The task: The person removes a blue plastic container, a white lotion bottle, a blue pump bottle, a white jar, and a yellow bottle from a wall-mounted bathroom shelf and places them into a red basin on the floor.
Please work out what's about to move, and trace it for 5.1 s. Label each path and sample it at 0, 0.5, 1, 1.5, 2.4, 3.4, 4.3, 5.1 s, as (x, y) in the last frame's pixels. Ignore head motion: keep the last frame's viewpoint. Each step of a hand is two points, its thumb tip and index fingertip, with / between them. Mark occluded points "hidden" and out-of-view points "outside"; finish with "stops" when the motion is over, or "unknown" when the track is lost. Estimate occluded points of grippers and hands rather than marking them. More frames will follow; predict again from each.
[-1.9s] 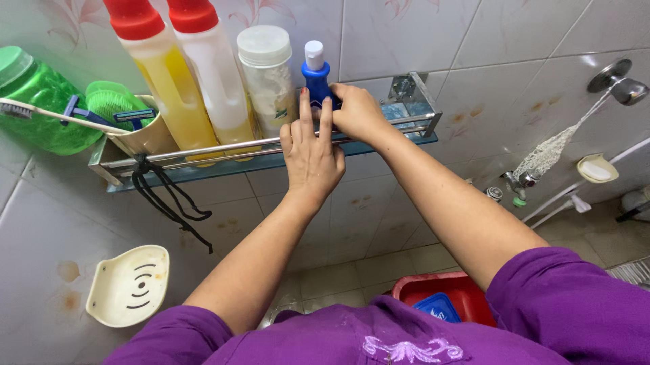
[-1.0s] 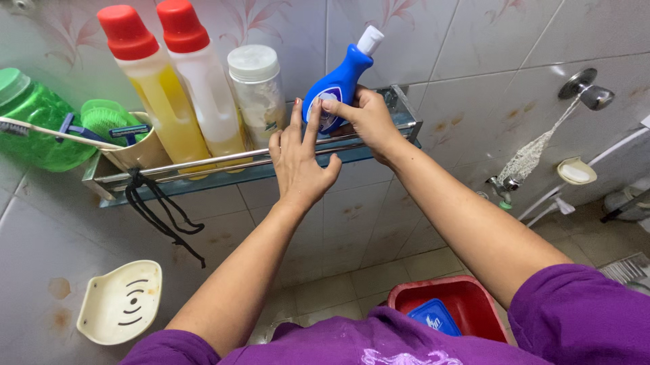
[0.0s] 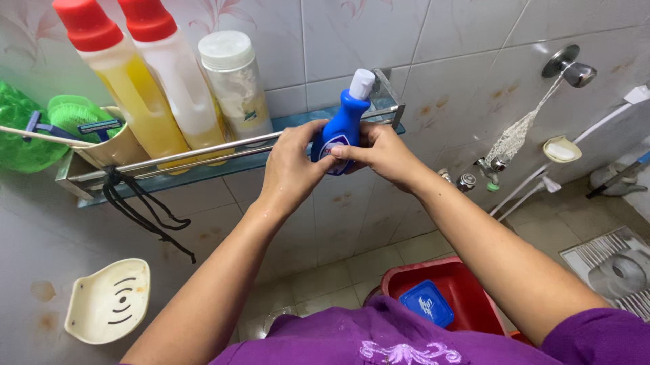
blue bottle with white cap: (342, 128) (350, 153) (356, 177) (362, 208) (379, 265) (395, 297) (436, 321) (442, 314)
left hand: (335, 156)/(325, 124) (346, 174)/(337, 144) (353, 196)/(345, 172) (361, 224)/(356, 199) (374, 271)/(374, 254) (382, 294)/(382, 285) (409, 317)/(408, 310) (416, 323)/(414, 316)
right hand: (337, 149)/(334, 141) (348, 167)/(347, 149) (355, 190)/(353, 176) (363, 218)/(361, 207) (374, 269)/(373, 266) (391, 297)/(395, 292) (433, 320)/(439, 312) (441, 312)/(452, 308)

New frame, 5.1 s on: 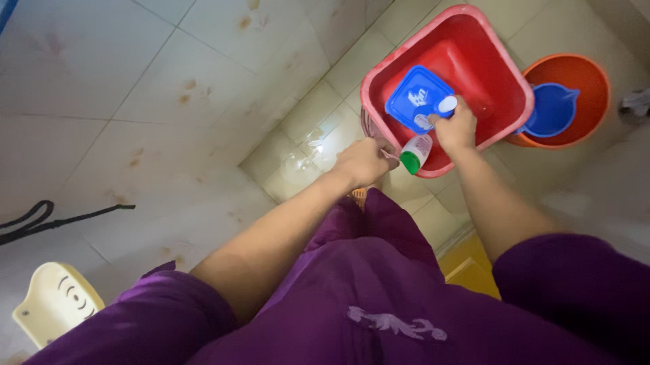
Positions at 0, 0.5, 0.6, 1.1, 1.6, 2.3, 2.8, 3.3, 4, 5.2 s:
blue bottle with white cap: (434, 115) (435, 101) (436, 103) (439, 100) (434, 121) stops
left hand: (394, 166)/(392, 154) (382, 165)/(377, 151) (383, 163)/(379, 150) (383, 168)/(380, 153) (369, 157)/(363, 147) (317, 171)/(316, 163) (261, 210)/(243, 184) (224, 243)/(196, 222) (50, 351)/(4, 304) unknown
right hand: (429, 117)/(443, 103) (432, 105)/(442, 90) (433, 106)/(443, 90) (441, 104)/(453, 88) (439, 120)/(461, 114) (347, 140)/(343, 137) (277, 174)/(272, 166) (228, 181)/(225, 170) outside unknown

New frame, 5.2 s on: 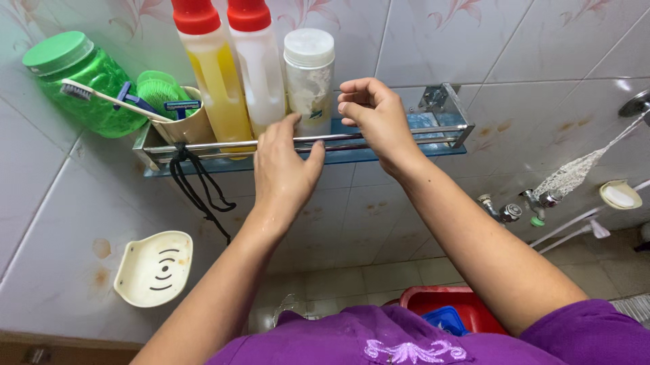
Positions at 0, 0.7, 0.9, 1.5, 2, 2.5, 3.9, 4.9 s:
translucent jar with white lid: (310, 83) (312, 84) (313, 82) (330, 84) (339, 83) (344, 93) (380, 119) (417, 196)
left hand: (320, 146)/(295, 116) (329, 129)/(291, 91) (331, 129)/(293, 93) (336, 131)/(312, 102) (333, 125)/(317, 98) (332, 122)/(311, 94) (363, 163)/(344, 109) (418, 233)/(409, 178)
right hand: (343, 105)/(342, 92) (321, 114)/(332, 87) (320, 116)/(330, 86) (322, 124)/(345, 76) (328, 123)/(348, 79) (334, 121)/(362, 77) (360, 154)/(397, 103) (413, 226)/(427, 190)

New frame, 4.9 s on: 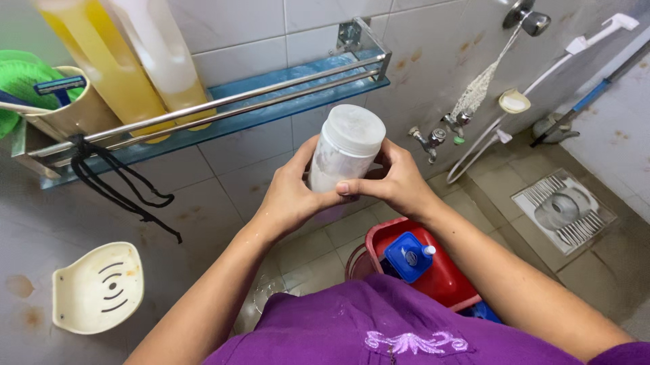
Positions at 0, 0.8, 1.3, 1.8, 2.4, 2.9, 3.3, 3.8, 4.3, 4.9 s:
translucent jar with white lid: (343, 152) (373, 188) (394, 225) (394, 243) (409, 265) (413, 285) (423, 293) (433, 295) stops
left hand: (352, 193)/(328, 137) (386, 226)/(369, 173) (404, 242)/(401, 201) (400, 256)/(400, 221) (407, 270)/(404, 246) (416, 277)/(414, 256) (424, 291)/(424, 271) (428, 294)/(426, 275) (428, 293)/(429, 277) (427, 287)/(425, 275)
right hand: (346, 187)/(350, 143) (384, 204)/(397, 149) (403, 235)/(420, 197) (400, 245)/(426, 215) (414, 264)/(443, 245) (419, 283)/(444, 269) (430, 291)/(456, 280) (439, 289)/(466, 284) stops

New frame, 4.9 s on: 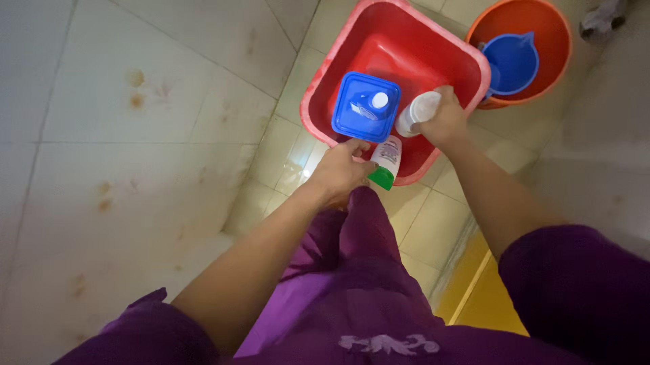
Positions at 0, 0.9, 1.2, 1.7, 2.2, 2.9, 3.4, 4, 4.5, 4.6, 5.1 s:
left hand: (375, 168)/(368, 145) (375, 166)/(363, 145) (373, 174)/(361, 142) (356, 198)/(332, 134) (302, 240)/(275, 181) (182, 298)/(76, 236) outside/(22, 328) outside outside outside unknown
right hand: (412, 129)/(436, 92) (410, 129)/(429, 90) (403, 145)/(424, 111) (382, 187)/(405, 142) (343, 182)/(360, 125) (233, 251)/(205, 167) (174, 318)/(133, 232) outside outside outside unknown

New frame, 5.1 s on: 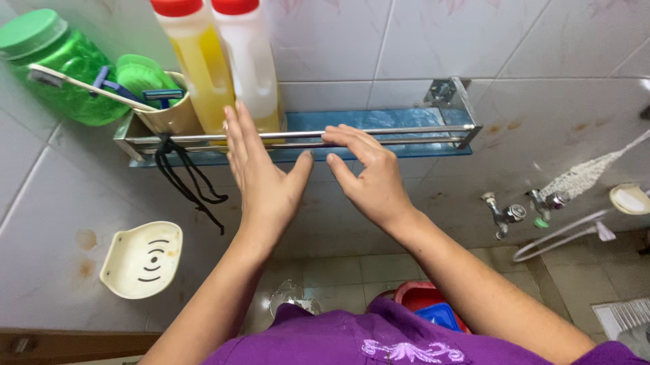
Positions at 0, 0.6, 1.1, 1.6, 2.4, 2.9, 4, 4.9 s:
white and yellow cleaner bottle with red cap: (251, 66) (251, 66) (274, 61) (294, 72) (328, 63) (364, 83) (437, 191) (434, 263)
left hand: (310, 156)/(236, 104) (244, 99)/(218, 82) (252, 113)/(230, 96) (293, 148)/(253, 108) (319, 154)/(269, 113) (365, 163)/(295, 99) (481, 215)/(450, 206) (473, 289)/(459, 270)
right hand: (330, 156)/(327, 134) (253, 112)/(255, 68) (241, 83)/(245, 75) (267, 90)/(265, 78) (337, 38)/(326, 41) (392, 54)/(378, 64) (519, 185)/(499, 195) (490, 276)/(492, 271)

